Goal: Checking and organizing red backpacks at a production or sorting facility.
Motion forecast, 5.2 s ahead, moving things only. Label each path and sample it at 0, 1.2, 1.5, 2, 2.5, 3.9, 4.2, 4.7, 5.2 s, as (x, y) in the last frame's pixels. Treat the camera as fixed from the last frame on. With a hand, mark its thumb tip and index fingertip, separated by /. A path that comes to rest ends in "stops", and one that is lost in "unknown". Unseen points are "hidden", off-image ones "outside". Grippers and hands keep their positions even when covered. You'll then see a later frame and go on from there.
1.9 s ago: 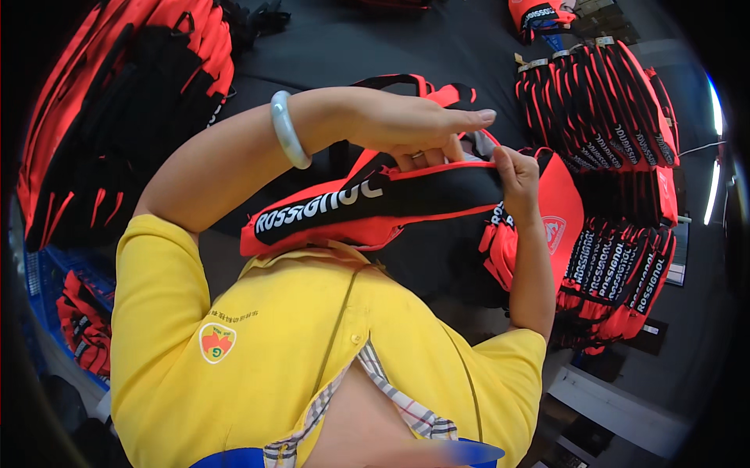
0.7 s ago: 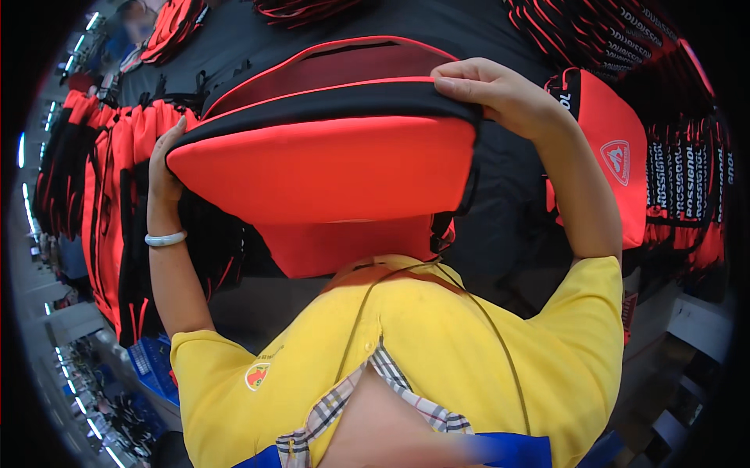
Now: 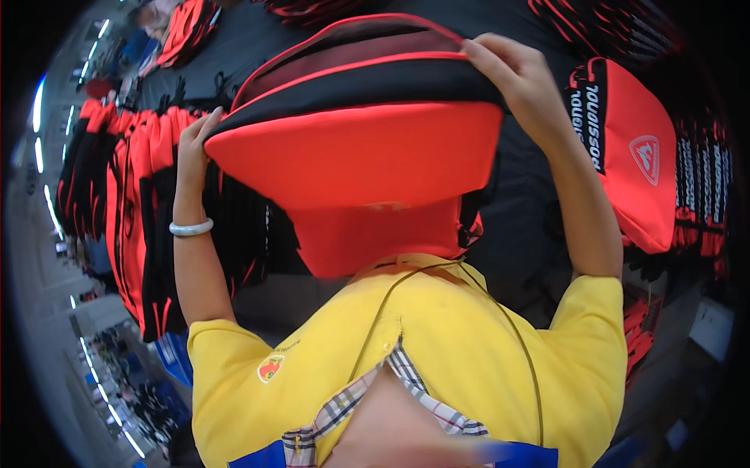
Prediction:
red and black backpack: (357, 152) (401, 195) (400, 197) (397, 196) (404, 203) (394, 206) stops
left hand: (216, 112)/(227, 121) (322, 184)/(326, 178) (325, 203)/(336, 182) (337, 224)/(348, 202) (359, 234)/(356, 204) (367, 249)/(364, 222) (365, 247)/(364, 221) (368, 250)/(365, 226) (345, 209)/(331, 190)
right hand: (468, 56)/(463, 61) (426, 210)/(412, 201) (380, 182)/(385, 177) (372, 250)/(371, 239) (366, 226)/(381, 193) (376, 263)/(380, 249) (375, 264)/(386, 255) (383, 264)/(398, 257) (450, 186)/(449, 178)

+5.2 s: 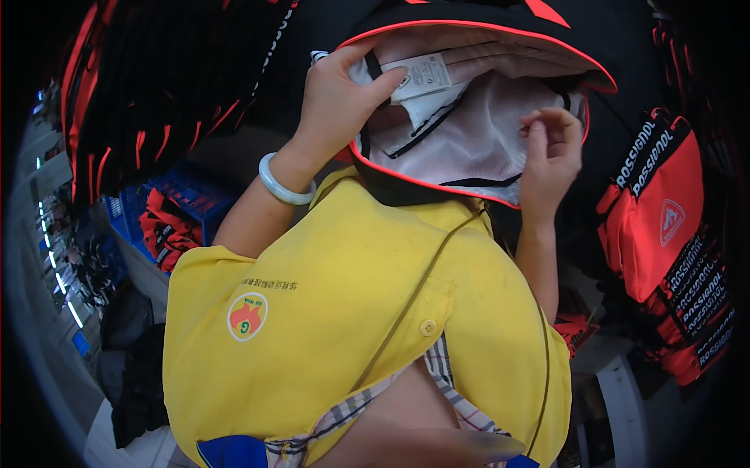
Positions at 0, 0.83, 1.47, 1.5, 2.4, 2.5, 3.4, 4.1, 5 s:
red and black backpack: (469, 105) (448, 120) (448, 117) (462, 114) (544, 107) (513, 136) (515, 172) (522, 160) (537, 157)
left hand: (399, 75)/(389, 46) (290, 40)/(307, 28) (355, 36)/(359, 2) (375, 12)/outside (519, 130)/(503, 121) (529, 168)/(510, 159) (534, 198)/(526, 211) (514, 120)/(544, 116) (517, 277)/(517, 213)
right hand: (539, 120)/(543, 112) (633, 55)/(625, 36) (559, 13)/outside outside (686, 130)/(694, 146) (644, 173)/(655, 164) (609, 224)/(592, 244) (638, 267)/(616, 261) (602, 220)/(586, 235)

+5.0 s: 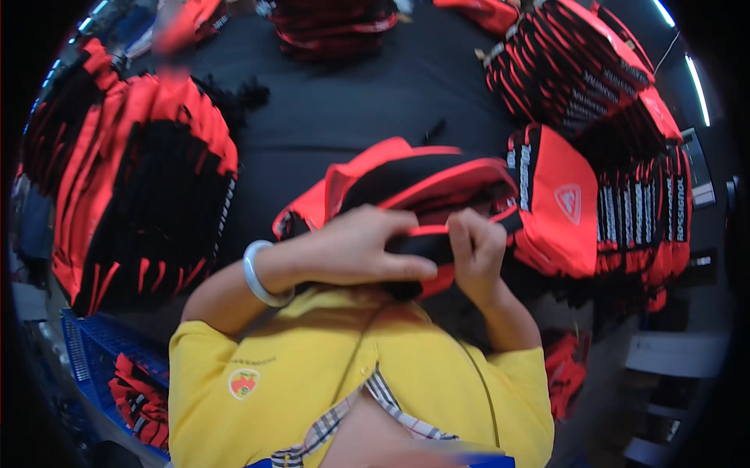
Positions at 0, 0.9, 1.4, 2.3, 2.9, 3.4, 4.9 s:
red and black backpack: (398, 211) (341, 217) (311, 215) (265, 183) (320, 170) (334, 179) (336, 156)
left hand: (423, 273)/(408, 247) (231, 178)/(231, 199) (131, 175)/(138, 177) (110, 188)/(129, 178) (167, 123)/(180, 127) (179, 124)/(195, 150) (229, 114)/(246, 89)
right hand: (450, 216)/(454, 233) (449, 214)/(457, 228) (433, 237)/(420, 234) (400, 188)/(402, 157) (430, 117)/(414, 126) (446, 133)/(441, 140) (473, 46)/(454, 60)

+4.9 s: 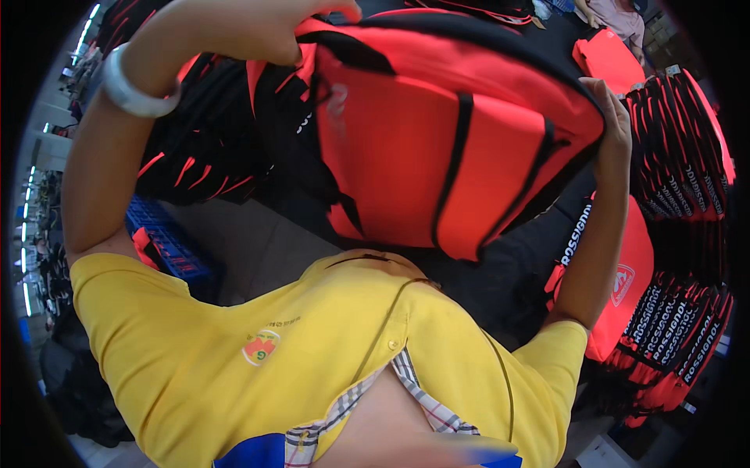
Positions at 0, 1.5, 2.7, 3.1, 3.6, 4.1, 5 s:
red and black backpack: (422, 135) (390, 210) (399, 208) (400, 210) (394, 206) (389, 201) (441, 211)
left hand: (319, 48)/(346, 28) (382, 154)/(378, 167) (329, 210)/(343, 158) (330, 204)/(347, 153) (329, 212)/(343, 154) (331, 216)/(345, 156) (430, 252)/(464, 245)
right hand: (605, 85)/(580, 89) (405, 252)/(389, 225) (404, 255)/(391, 231) (409, 239)/(401, 222) (415, 247)/(404, 234) (418, 248)/(408, 236) (481, 159)/(493, 154)

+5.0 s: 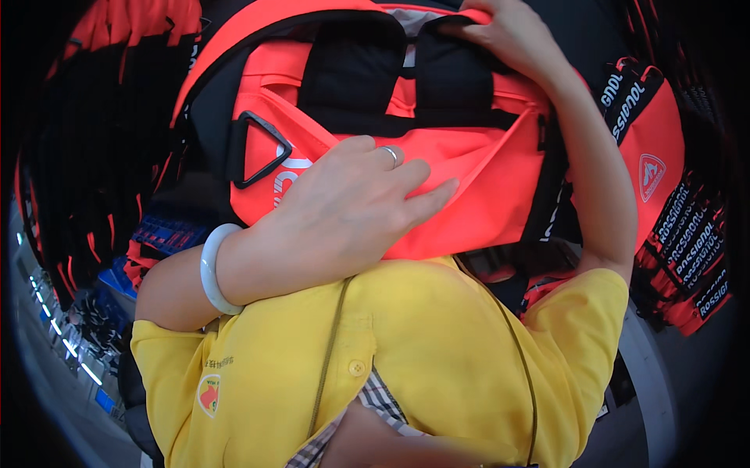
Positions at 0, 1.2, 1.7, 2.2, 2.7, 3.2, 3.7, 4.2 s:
red and black backpack: (393, 135) (401, 162) (401, 161) (400, 162) (401, 150) stops
left hand: (388, 210)/(443, 186) (384, 161)/(416, 129) (389, 159)/(428, 121) (396, 152)/(426, 110) (464, 202)/(491, 161) (462, 208)/(494, 168) (461, 206)/(487, 167) (459, 204)/(470, 157)
right hand: (447, 26)/(468, 12) (486, 74)/(479, 78) (495, 77)/(485, 81) (493, 81)/(481, 84) (472, 76)/(477, 86) (465, 80)/(472, 94) (470, 80)/(476, 90) (471, 79)/(477, 91)

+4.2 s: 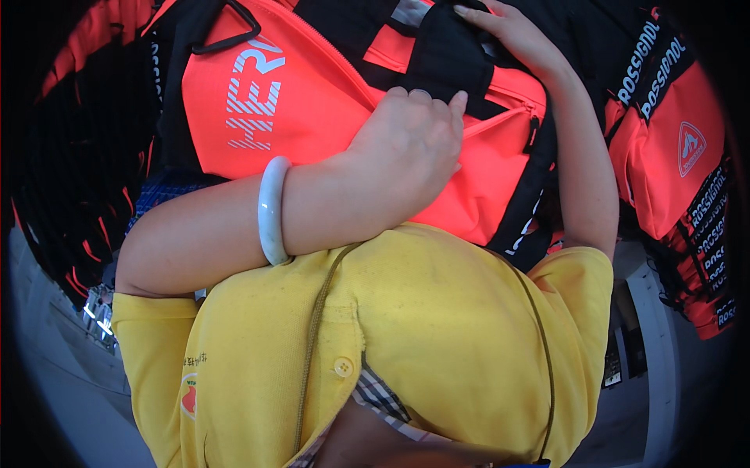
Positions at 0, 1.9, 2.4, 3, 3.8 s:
red and black backpack: (369, 105) hidden outside (386, 31) (359, 38)

